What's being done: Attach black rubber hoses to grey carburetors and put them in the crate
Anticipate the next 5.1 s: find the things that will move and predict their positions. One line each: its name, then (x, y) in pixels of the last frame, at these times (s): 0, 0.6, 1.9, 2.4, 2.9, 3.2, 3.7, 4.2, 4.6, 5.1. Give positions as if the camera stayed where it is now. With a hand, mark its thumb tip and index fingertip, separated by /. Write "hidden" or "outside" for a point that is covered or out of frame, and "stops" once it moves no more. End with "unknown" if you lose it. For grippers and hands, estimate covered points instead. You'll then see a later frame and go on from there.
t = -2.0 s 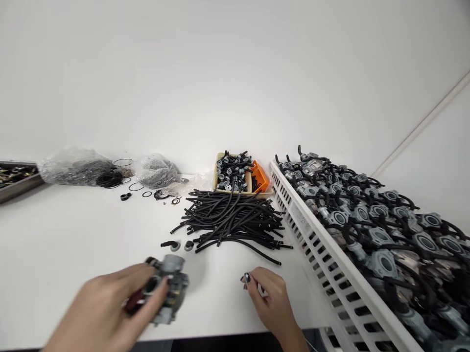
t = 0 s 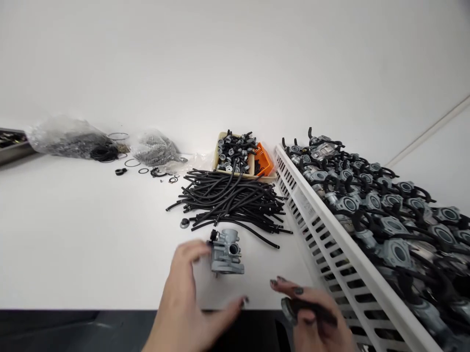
grey carburetor: (226, 253) (244, 264) (251, 264) stops
grey cap with curved black rubber hose: (305, 310) (275, 255) (287, 265) stops
left hand: (229, 281)/(214, 253) (251, 273)/(246, 235) (245, 270)/(250, 244) (245, 270)/(250, 246) stops
right hand: (305, 294)/(296, 289) (284, 250)/(282, 240) (275, 272)/(280, 265) (277, 273)/(274, 266) (280, 274)/(281, 269) (277, 275)/(277, 268) (275, 276)/(275, 267) (272, 275)/(274, 263) (271, 273)/(273, 262) (274, 275)/(275, 262)

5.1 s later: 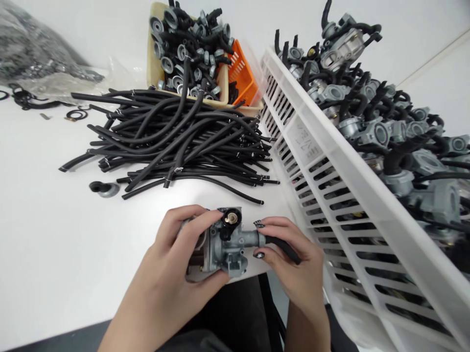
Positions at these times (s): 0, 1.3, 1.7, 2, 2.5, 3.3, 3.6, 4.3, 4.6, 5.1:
grey cap with curved black rubber hose: (278, 242) (277, 240) (276, 244) (277, 239) (272, 228) (270, 227) (267, 229) (269, 232) (268, 233) (272, 235)
right hand: (254, 243)/(256, 233) (257, 243)/(256, 231) (261, 241)/(258, 236) (258, 240)/(256, 231) (253, 229)/(262, 215) (263, 235)/(258, 233) (259, 235)/(256, 229) (256, 231)/(254, 227) (257, 241)/(257, 229) (257, 235)/(255, 229)

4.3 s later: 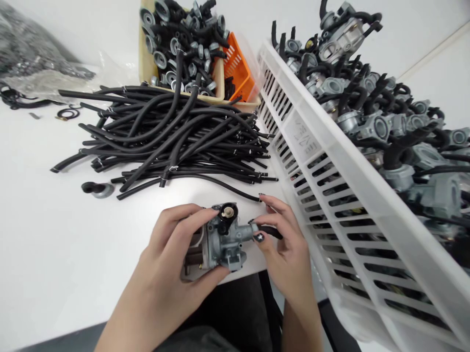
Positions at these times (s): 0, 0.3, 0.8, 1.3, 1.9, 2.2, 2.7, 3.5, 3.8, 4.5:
right hand: (253, 230)/(252, 225) (255, 239)/(254, 228) (255, 233)/(252, 227) (251, 232)/(251, 229) (254, 233)/(252, 226) (252, 232)/(250, 224) (252, 229)/(257, 211) (252, 235)/(249, 229) (253, 232)/(252, 235) (257, 238)/(251, 229)

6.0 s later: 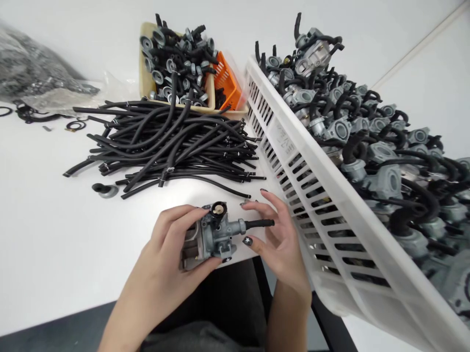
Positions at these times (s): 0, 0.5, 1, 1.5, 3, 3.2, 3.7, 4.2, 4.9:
right hand: (245, 233)/(260, 194) (244, 224)/(259, 189) (249, 225)/(257, 197) (240, 229)/(238, 221) (241, 232)/(240, 224) (241, 230)/(240, 224) (239, 227)/(239, 224) (239, 234)/(252, 212) (239, 230)/(254, 202)

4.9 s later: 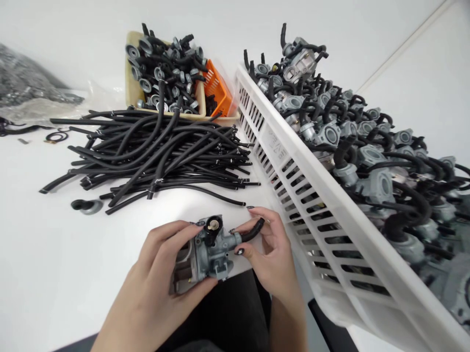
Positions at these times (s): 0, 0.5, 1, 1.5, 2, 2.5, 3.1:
grey carburetor: (205, 252) (205, 253) (206, 252) (205, 252) (202, 250) (200, 249) (196, 247)
left hand: (201, 261)/(199, 228) (201, 261)/(199, 228) (202, 260)/(199, 227) (201, 258)/(200, 226) (199, 258)/(194, 224) (197, 255)/(193, 222) (200, 258)/(186, 224)
right hand: (234, 242)/(248, 211) (234, 250)/(234, 243) (236, 243)/(233, 239) (237, 241)/(233, 236) (239, 240)/(229, 232) (234, 237)/(240, 225) (248, 247)/(242, 233)

